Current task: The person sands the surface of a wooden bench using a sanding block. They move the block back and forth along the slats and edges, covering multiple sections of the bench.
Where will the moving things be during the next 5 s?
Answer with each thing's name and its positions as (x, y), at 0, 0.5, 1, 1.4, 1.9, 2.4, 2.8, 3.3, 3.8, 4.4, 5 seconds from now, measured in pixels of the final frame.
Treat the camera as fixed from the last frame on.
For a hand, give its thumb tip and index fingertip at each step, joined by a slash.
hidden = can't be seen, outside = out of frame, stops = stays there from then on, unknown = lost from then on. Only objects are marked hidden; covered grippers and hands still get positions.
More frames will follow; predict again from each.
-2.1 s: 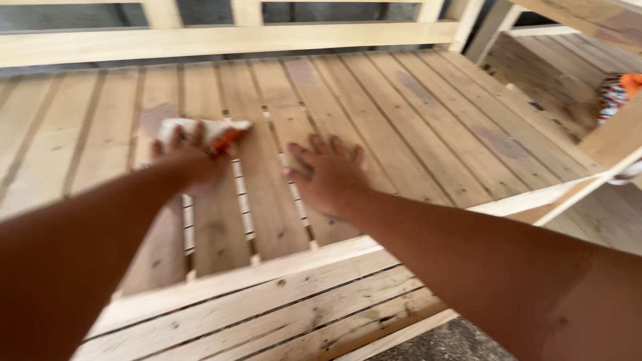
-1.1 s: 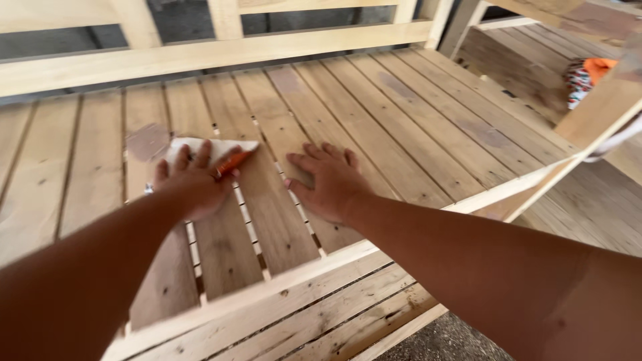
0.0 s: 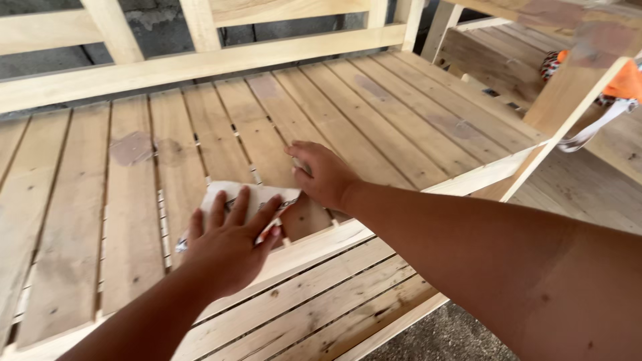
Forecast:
orange sandpaper sheet with white backing: (239, 208) (244, 136) (251, 142) (277, 178) (281, 195) (266, 128) (299, 172) (289, 157) (284, 130) (348, 174) (318, 116)
left hand: (280, 230)/(280, 196) (270, 146)/(266, 125) (284, 149)/(274, 129) (316, 195)/(309, 167) (312, 212)/(310, 186) (293, 133)/(283, 120) (330, 191)/(323, 163) (315, 167)/(310, 146) (317, 140)/(303, 124) (377, 193)/(375, 170) (342, 121)/(325, 114)
right hand: (298, 170)/(290, 150) (333, 163)/(335, 144) (336, 164)/(337, 144) (343, 174)/(339, 148) (341, 173)/(344, 155) (357, 164)/(353, 140) (354, 165)/(352, 141) (372, 156)/(377, 143) (378, 148)/(376, 138) (388, 138)/(390, 132) (399, 138)/(395, 118)

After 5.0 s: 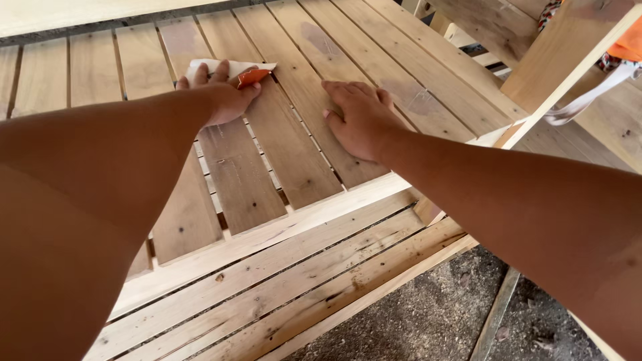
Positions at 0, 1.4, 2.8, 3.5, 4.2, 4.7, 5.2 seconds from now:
orange sandpaper sheet with white backing: (229, 75) (292, 44) (324, 47) (340, 142) (285, 148) (275, 138) (155, 205)
left hand: (258, 84)/(244, 71) (320, 57)/(314, 39) (355, 56)/(341, 39) (376, 159)/(371, 130) (306, 177)/(310, 155) (272, 108)/(277, 102) (196, 238)/(183, 182)
right hand: (327, 113)/(326, 83) (367, 71)/(361, 60) (401, 49)/(391, 54) (357, 62)/(350, 64) (270, 91)/(271, 102) (295, 52)/(303, 51) (232, 216)/(224, 189)

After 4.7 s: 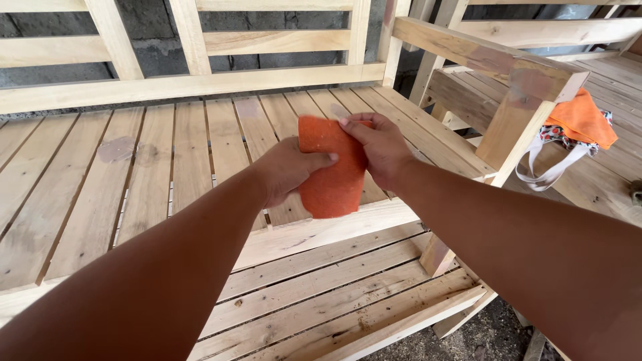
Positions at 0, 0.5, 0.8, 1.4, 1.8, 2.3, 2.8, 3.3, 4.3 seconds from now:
orange sandpaper sheet with white backing: (331, 167) (245, 213) (230, 206) (230, 189) (247, 183) (255, 172) (259, 202) (270, 212) (304, 309)
left hand: (334, 146)/(333, 147) (263, 238)/(260, 199) (255, 230)/(246, 193) (257, 221)/(246, 192) (266, 219)/(251, 192) (254, 202)/(243, 198) (266, 252)/(278, 218) (305, 231)/(313, 183) (305, 289)/(310, 269)
right hand: (346, 119)/(348, 121) (286, 230)/(281, 212) (286, 223)/(279, 193) (286, 210)/(279, 189) (290, 204)/(285, 189) (287, 206)/(291, 185) (301, 209)/(386, 188) (353, 206)/(380, 182) (337, 266)/(325, 241)

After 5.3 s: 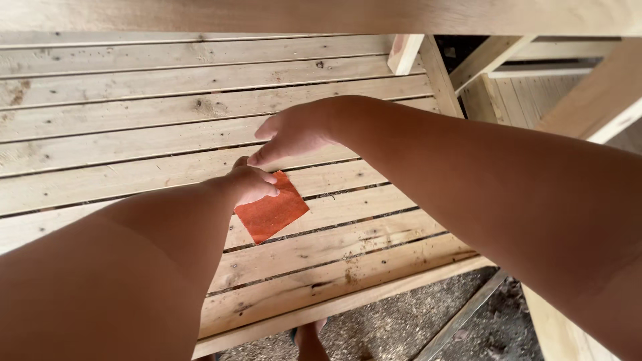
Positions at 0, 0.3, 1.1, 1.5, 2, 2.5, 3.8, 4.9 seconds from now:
orange sandpaper sheet with white backing: (271, 208) (271, 208) (271, 208) (269, 213) (295, 164) hidden outside outside
left hand: (275, 195)/(273, 182) (278, 204)/(279, 198) (270, 210)/(264, 203) (270, 225)/(267, 204) (288, 150)/(296, 137) (350, 145)/(349, 131) outside outside
right hand: (253, 163)/(263, 130) (254, 142)/(259, 116) (264, 143)/(265, 123) (278, 149)/(280, 131) (321, 166)/(298, 108) (368, 139)/(368, 114) outside outside

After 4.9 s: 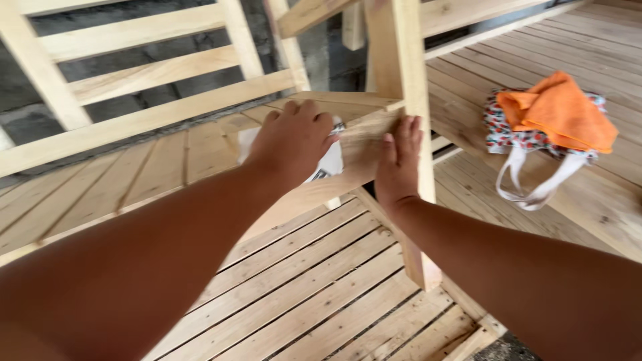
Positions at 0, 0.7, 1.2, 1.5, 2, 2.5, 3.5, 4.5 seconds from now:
orange sandpaper sheet with white backing: (296, 153) (293, 142) (327, 121) (316, 129) (186, 190) (288, 135) outside outside
left hand: (332, 140)/(321, 130) (330, 131)/(320, 116) (361, 123)/(364, 100) (344, 132)/(355, 112) (234, 178)/(232, 165) (324, 132)/(326, 112) outside outside
right hand: (388, 136)/(406, 114) (367, 140)/(385, 115) (375, 139)/(382, 117) (370, 135)/(383, 117) (343, 148)/(368, 120) (347, 143)/(357, 118) (119, 211)/(192, 173) (73, 237)/(150, 198)

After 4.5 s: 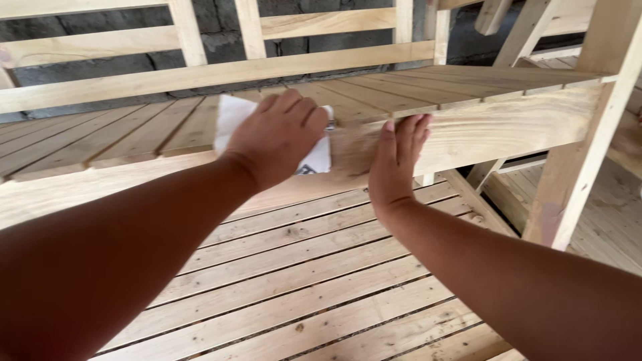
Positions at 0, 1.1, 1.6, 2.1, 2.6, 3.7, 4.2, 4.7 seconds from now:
orange sandpaper sheet with white backing: (274, 135) (203, 150) (185, 153) (168, 153) (178, 151) (232, 142) (74, 171) (129, 159)
left hand: (305, 138)/(317, 118) (226, 155)/(242, 139) (215, 151)/(234, 133) (211, 155)/(225, 132) (217, 149)/(229, 130) (264, 142)/(278, 129) (136, 169)/(135, 155) (165, 172)/(172, 149)
right hand: (392, 121)/(420, 111) (360, 111)/(418, 120) (329, 111)/(402, 121) (326, 112)/(399, 120) (328, 112)/(400, 121) (325, 110)/(400, 118) (331, 110)/(403, 118) (336, 106)/(403, 119)

